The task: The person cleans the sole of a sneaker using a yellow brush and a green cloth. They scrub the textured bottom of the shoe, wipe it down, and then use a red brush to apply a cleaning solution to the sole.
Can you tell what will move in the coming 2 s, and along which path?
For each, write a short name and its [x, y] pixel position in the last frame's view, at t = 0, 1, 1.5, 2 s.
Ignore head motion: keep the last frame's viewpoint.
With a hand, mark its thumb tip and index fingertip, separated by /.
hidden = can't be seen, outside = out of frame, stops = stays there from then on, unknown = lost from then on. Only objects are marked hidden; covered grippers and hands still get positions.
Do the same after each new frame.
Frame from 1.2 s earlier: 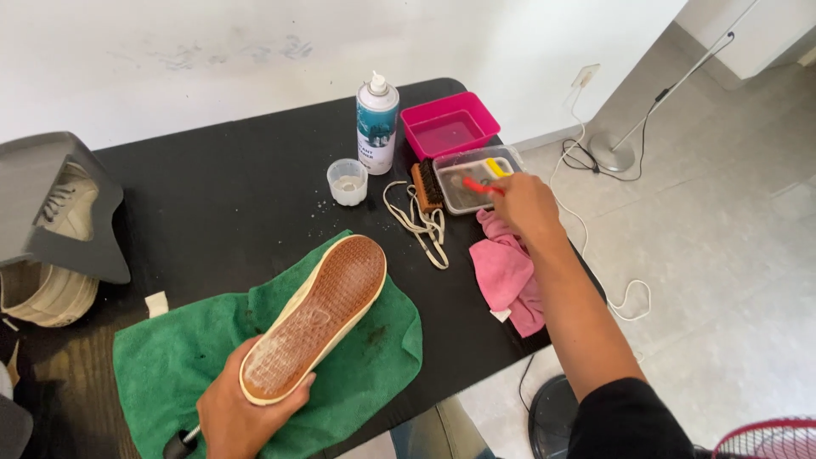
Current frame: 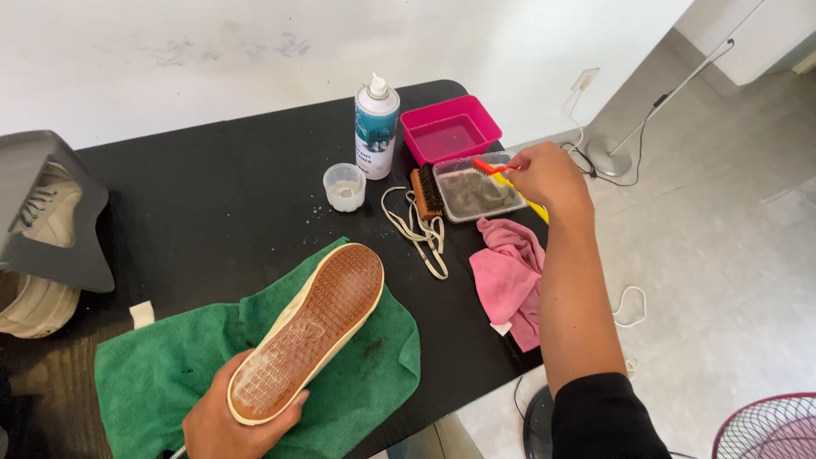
red brush: [495, 168] [455, 130] [378, 252] [291, 376]
right hand: [507, 172]/[509, 177] [469, 136]/[466, 146] [394, 248]/[397, 248] [293, 379]/[314, 382]

